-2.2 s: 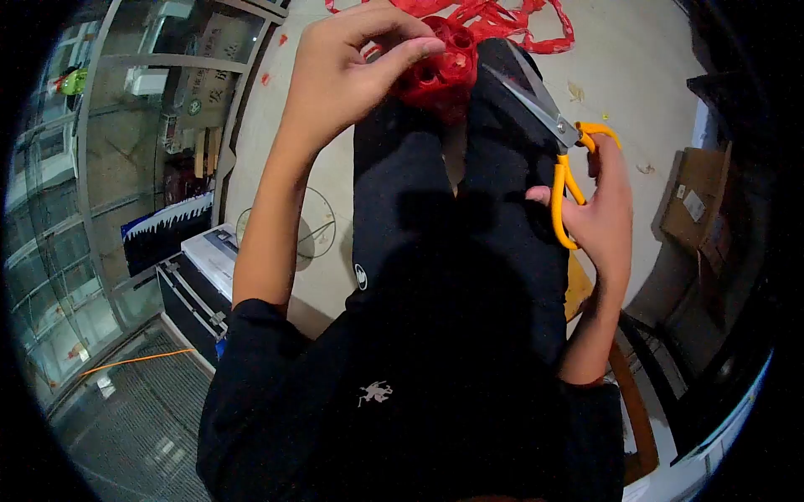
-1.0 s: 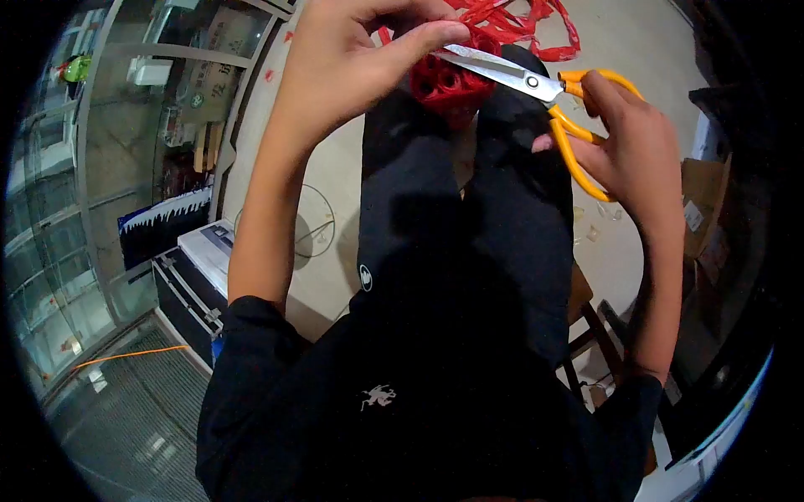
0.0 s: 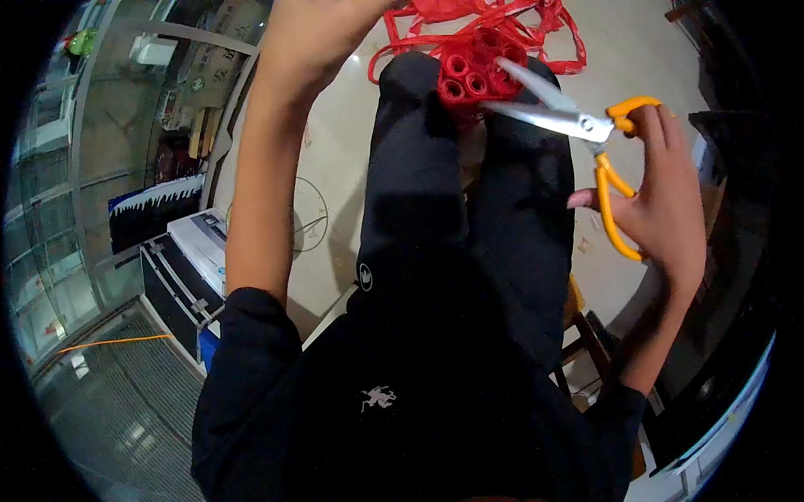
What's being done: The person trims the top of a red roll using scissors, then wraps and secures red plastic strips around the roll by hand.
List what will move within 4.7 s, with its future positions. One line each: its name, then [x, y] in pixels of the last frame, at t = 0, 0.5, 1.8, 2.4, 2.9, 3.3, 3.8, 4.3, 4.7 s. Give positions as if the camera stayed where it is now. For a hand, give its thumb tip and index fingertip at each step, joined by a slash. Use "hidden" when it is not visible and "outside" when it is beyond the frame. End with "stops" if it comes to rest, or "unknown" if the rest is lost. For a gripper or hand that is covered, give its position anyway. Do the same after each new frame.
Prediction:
yellow-handled scissors: [598, 131] [413, 133] [632, 134] [667, 165] [465, 84] hidden [744, 182] hidden hidden
long red wrapped roll: [477, 75] [477, 75] [477, 75] [477, 75] [477, 75] [477, 75] [477, 75] [496, 54] [480, 42]
left hand: outside outside [196, 171]/[196, 153] [415, 51]/[421, 41] [92, 118]/[100, 111] [164, 206]/[165, 194] [261, 112]/[264, 94] [430, 77]/[435, 22] [504, 81]/[464, 27]
right hand: [583, 194]/[630, 125] [455, 135]/[460, 118] [591, 136]/[597, 128] [669, 175]/[639, 165] [466, 54]/[433, 114] unknown

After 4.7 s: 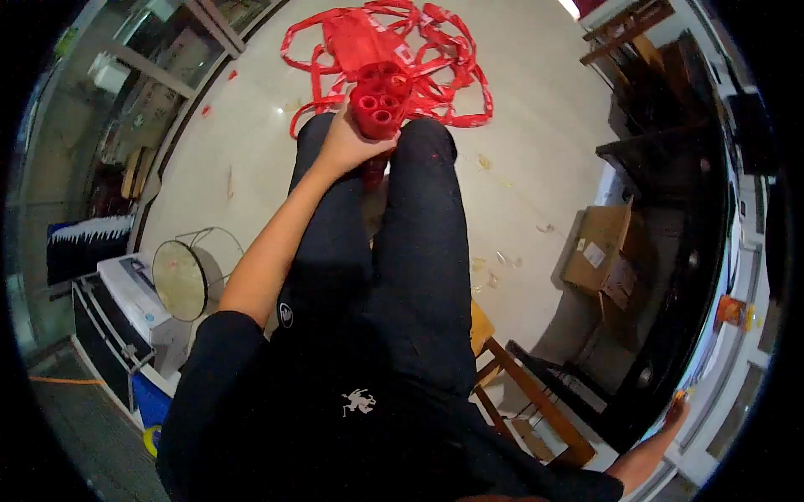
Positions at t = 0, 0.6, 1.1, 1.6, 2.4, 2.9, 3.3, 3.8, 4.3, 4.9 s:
yellow-handled scissors: [680, 397] [666, 412] stops
long red wrapped roll: [378, 110] [301, 89] [285, 79] [299, 80] [391, 200] [382, 219] stops
red plastic strip: [455, 117] [455, 117] [455, 117] [418, 87] [520, 69] [523, 42] [614, 160] [278, 275] [215, 221] [336, 189]
left hand: [400, 139]/[372, 93] [283, 63]/[274, 62] [240, 69]/[237, 72] [268, 46]/[254, 47] [400, 250]/[422, 184] [465, 87]/[439, 22] [250, 54]/[239, 32] [397, 85]/[442, 117] [289, 71]/[272, 57] [274, 104]/[239, 62]
right hand: [666, 341]/[664, 349] [706, 356]/[704, 363] [452, 124]/[456, 116] [414, 123]/[421, 118] [596, 52]/[595, 41] [659, 39]/[646, 2] unknown

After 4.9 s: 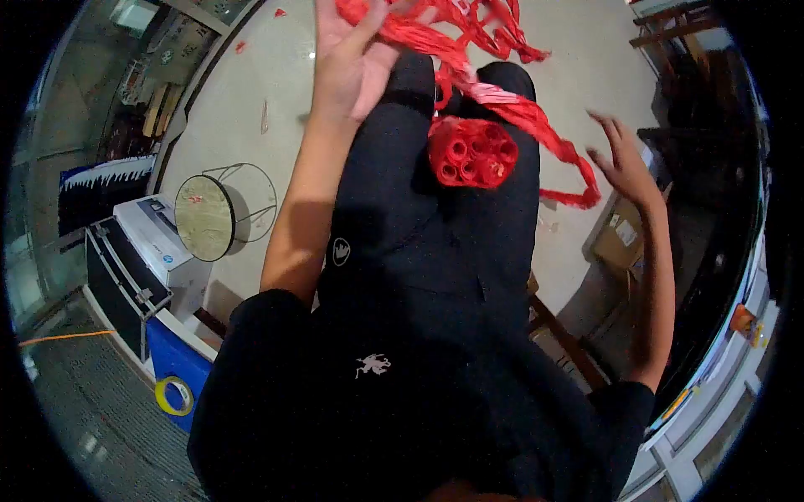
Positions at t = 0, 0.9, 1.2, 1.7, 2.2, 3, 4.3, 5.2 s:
long red wrapped roll: [470, 151] [496, 78] [667, 19] [480, 2] [416, 150] [448, 162] [437, 162] [421, 175]
red plastic strip: [484, 90] [563, 126] [695, 118] [550, 72] [514, 160] [507, 202] [521, 185] [520, 216]
left hand: [383, 1]/outside [435, 122]/[405, 63] [513, 75]/[495, 12] [454, 86]/[452, 1] [375, 107]/[388, 146] [393, 159]/[406, 153] [504, 65]/[492, 86] [504, 107]/[493, 120]
right hand: [591, 152]/[593, 113] [515, 73]/[535, 22] unknown

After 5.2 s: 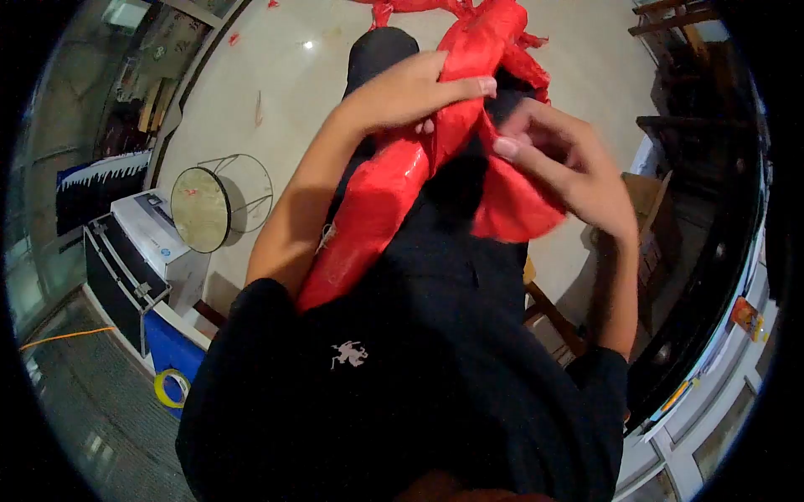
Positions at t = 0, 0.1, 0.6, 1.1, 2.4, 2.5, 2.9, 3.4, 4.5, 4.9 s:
long red wrapped roll: [408, 157] [407, 159] [419, 153] [414, 139] [379, 124] [368, 123] [395, 135] [404, 138] [383, 138] [390, 110]
red plastic strip: [509, 195] [484, 66] [463, 88] [447, 47] [353, 83] [342, 89] [369, 108] [373, 108] [485, 55] [497, 23]
left hand: [490, 84]/[481, 99] [483, 86]/[479, 86] [438, 149]/[446, 126] [352, 37]/[375, 50] [320, 19]/[325, 35] [317, 36]/[312, 47] [327, 50]/[333, 59] [331, 37]/[344, 46] [402, 102]/[416, 111] [414, 7]/outside
right hand: [496, 152]/[495, 137] [453, 155]/[439, 147] [448, 108]/[462, 80] [442, 165]/[471, 153] [365, 138]/[387, 133] [354, 144]/[373, 140] [396, 173]/[412, 169] [418, 173]/[435, 172] [412, 170]/[425, 116] [407, 148]/[406, 108]

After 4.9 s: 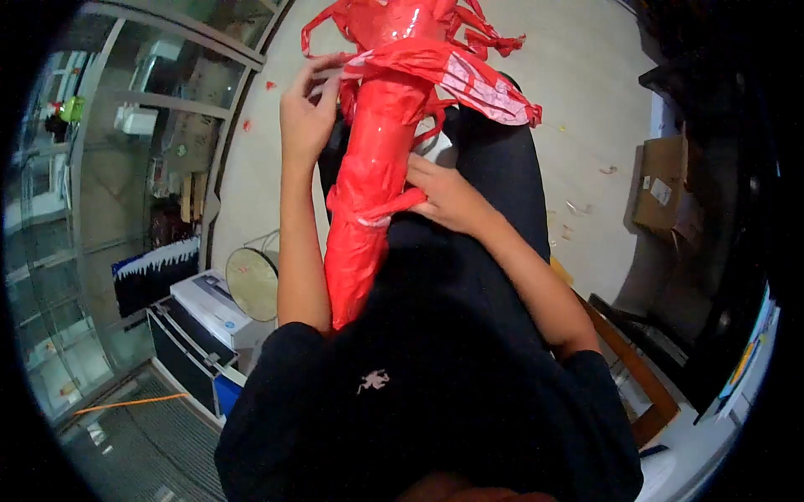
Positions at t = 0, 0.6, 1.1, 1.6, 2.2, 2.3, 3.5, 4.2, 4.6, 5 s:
long red wrapped roll: [374, 176] [374, 162] [346, 167] [340, 182] [348, 182] [357, 180] [361, 182] [368, 178] [361, 174] [353, 175]
red plastic strip: [433, 63] [380, 236] [366, 163] [340, 176] [404, 170] [419, 135] [377, 106] [380, 122] [354, 130] [347, 143]
left hand: [355, 83]/[343, 56] outside [339, 191]/[331, 143] [331, 185]/[339, 162] [305, 125]/[315, 127] [304, 118]/[316, 122] [368, 120]/[360, 108] [370, 169]/[361, 146] [313, 128]/[345, 119] [303, 132]/[333, 127]
right hand: [398, 204]/[387, 169] [392, 233]/[388, 211] [387, 164]/[391, 151] [363, 166]/[369, 149] [465, 167]/[450, 141] [497, 98]/[481, 77] [390, 184]/[371, 165] [390, 152]/[372, 137] [375, 162]/[378, 129] [380, 145]/[383, 155]

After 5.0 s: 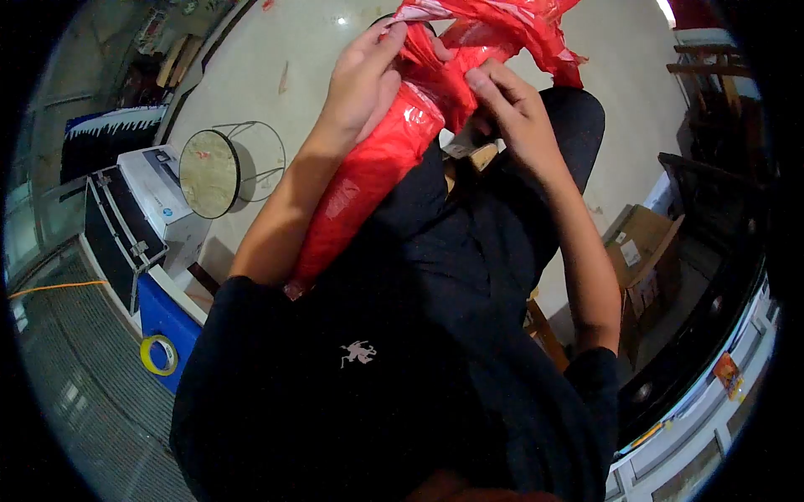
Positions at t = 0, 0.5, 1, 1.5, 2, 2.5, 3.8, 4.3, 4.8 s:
long red wrapped roll: [421, 100] [394, 85] [381, 90] [381, 80] [384, 84] [392, 81] [390, 85] [393, 87] [414, 99]
red plastic strip: [433, 63] [399, 65] [377, 66] [364, 57] [366, 60] [374, 58] [397, 81] [380, 52] [537, 54]
left hand: [394, 23]/[430, 37] [345, 11]/[359, 22] [337, 6]/[348, 12] outside/[352, 9] [324, 3]/[331, 14] outside/[345, 8] outside/[367, 14] outside/[350, 12] [441, 39]/[445, 35]
right hand: [469, 86]/[459, 96] [447, 116]/[451, 111] [398, 90]/[385, 91] [383, 50]/[374, 49] [387, 70]/[378, 79] [443, 62]/[426, 71] [389, 122]/[386, 52] [396, 48]/[386, 90] [419, 75]/[414, 41]

